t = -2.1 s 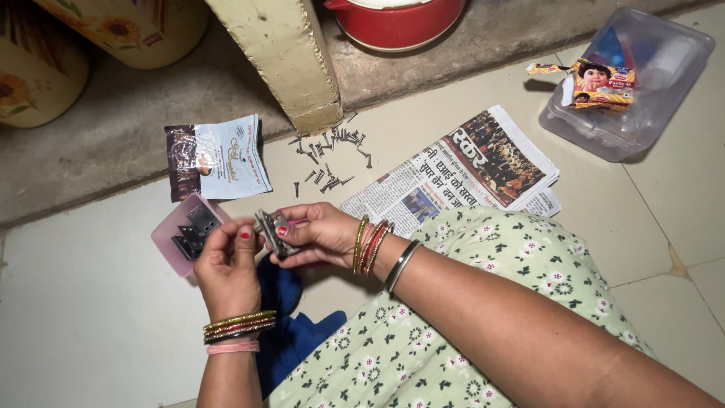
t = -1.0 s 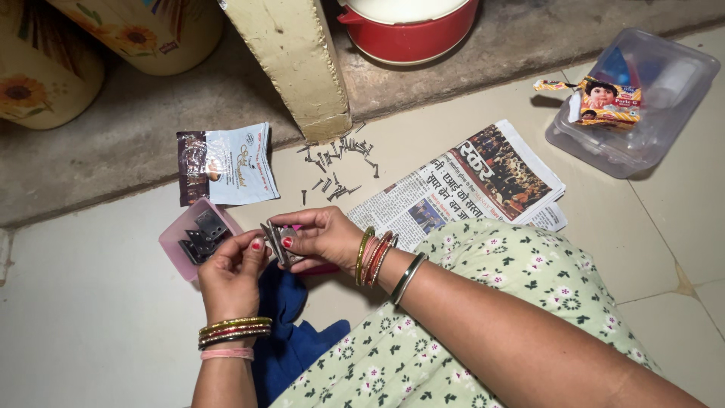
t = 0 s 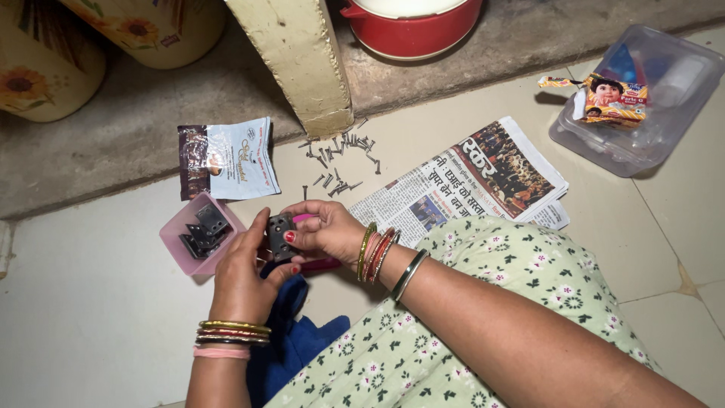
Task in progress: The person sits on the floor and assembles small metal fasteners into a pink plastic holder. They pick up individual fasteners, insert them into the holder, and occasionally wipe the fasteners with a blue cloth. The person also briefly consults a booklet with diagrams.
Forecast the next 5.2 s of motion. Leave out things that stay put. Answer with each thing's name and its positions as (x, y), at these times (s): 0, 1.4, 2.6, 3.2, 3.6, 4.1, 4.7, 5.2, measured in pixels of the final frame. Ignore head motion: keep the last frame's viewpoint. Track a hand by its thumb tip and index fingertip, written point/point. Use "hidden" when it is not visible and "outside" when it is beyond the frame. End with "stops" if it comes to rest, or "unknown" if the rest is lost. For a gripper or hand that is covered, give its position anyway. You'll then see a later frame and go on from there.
stack of metal hinge plates: (280, 237) (284, 241) (307, 222) (300, 233) (302, 230) (295, 231) (299, 230) (304, 229)
left hand: (295, 269)/(267, 212) (288, 271)/(272, 218) (263, 248)/(262, 229) (273, 236)/(272, 226) (290, 238)/(285, 233) (277, 237)/(271, 224) (275, 236)/(271, 221) (310, 252)/(274, 219)
right hand: (291, 238)/(282, 215) (295, 246)/(278, 221) (313, 223)/(306, 203) (297, 239)/(278, 219) (301, 232)/(301, 224) (299, 220)/(287, 226) (304, 229)/(282, 215) (315, 194)/(287, 218)

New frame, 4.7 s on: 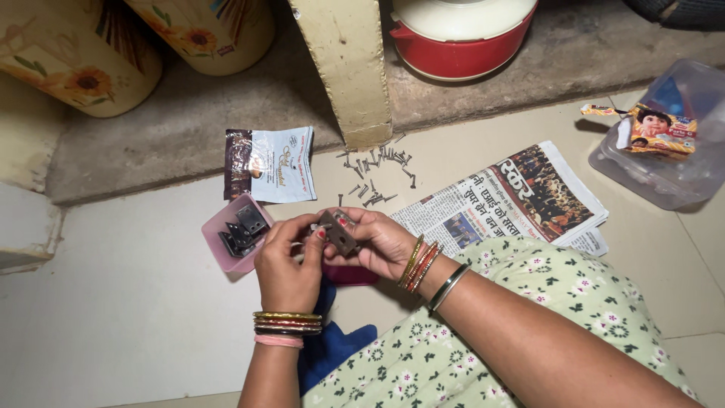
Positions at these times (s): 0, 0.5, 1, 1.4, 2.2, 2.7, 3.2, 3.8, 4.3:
small metal screw: (315, 228) hidden hidden hidden hidden hidden hidden (293, 242) (308, 226)
left hand: (316, 236)/(313, 222) (347, 254)/(315, 220) (347, 266)/(319, 226) (341, 269)/(318, 221) (341, 267)/(321, 223) (347, 267)/(330, 219) (349, 269)/(336, 217) (295, 249)/(297, 229) (300, 228)/(304, 219)
right hand: (342, 232)/(321, 217) (355, 200)/(325, 220) (326, 239)/(313, 229) (333, 246)/(324, 218) (334, 252)/(333, 226) (336, 247)/(336, 223) (335, 252)/(342, 221) (332, 237)/(327, 224) (346, 219)/(326, 217)

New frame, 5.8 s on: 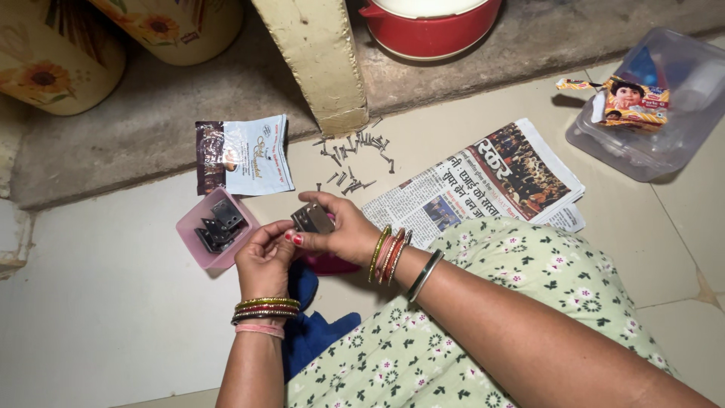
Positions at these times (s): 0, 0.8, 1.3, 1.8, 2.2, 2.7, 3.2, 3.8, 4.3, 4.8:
stack of metal hinge plates: (312, 220) (303, 232) (313, 232) (304, 233) (298, 234) (295, 220) (302, 219) (298, 225) (298, 229) (302, 231)
left hand: (292, 233)/(291, 223) (286, 224)/(290, 217) (310, 237)/(291, 214) (318, 258)/(291, 213) (287, 241)/(275, 226) (283, 228)/(277, 222) (289, 231)/(279, 221) (310, 263)/(279, 202) (308, 259)/(282, 210) (311, 263)/(280, 216)
right hand: (298, 241)/(298, 201) (307, 217)/(291, 217) (311, 228)/(307, 206) (310, 222)/(308, 221) (312, 228)/(306, 214) (308, 228)/(307, 208) (310, 226)/(301, 203) (311, 213)/(297, 209) (308, 219)/(295, 210) (305, 241)/(295, 216)

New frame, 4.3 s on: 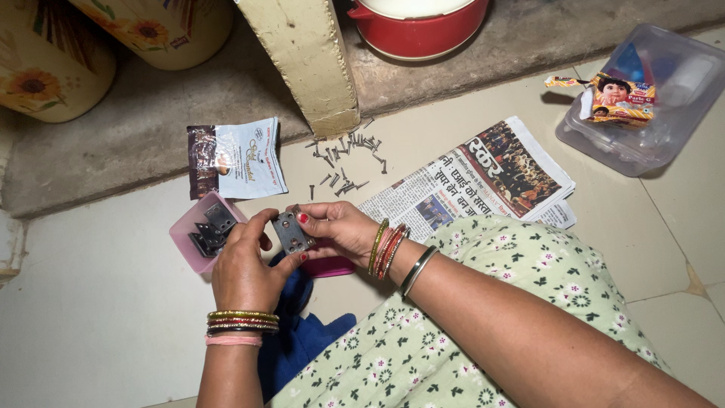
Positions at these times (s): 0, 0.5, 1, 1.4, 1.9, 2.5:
left hand: (302, 261)/(274, 213) (305, 265)/(273, 218) (306, 266)/(284, 234) (312, 266)/(283, 218) (242, 247)/(246, 232) (266, 230)/(263, 217)
right hand: (301, 221)/(288, 212) (298, 243)/(288, 218) (297, 255)/(304, 231) (298, 245)/(306, 229) (300, 219)/(285, 223) (305, 225)/(285, 224)

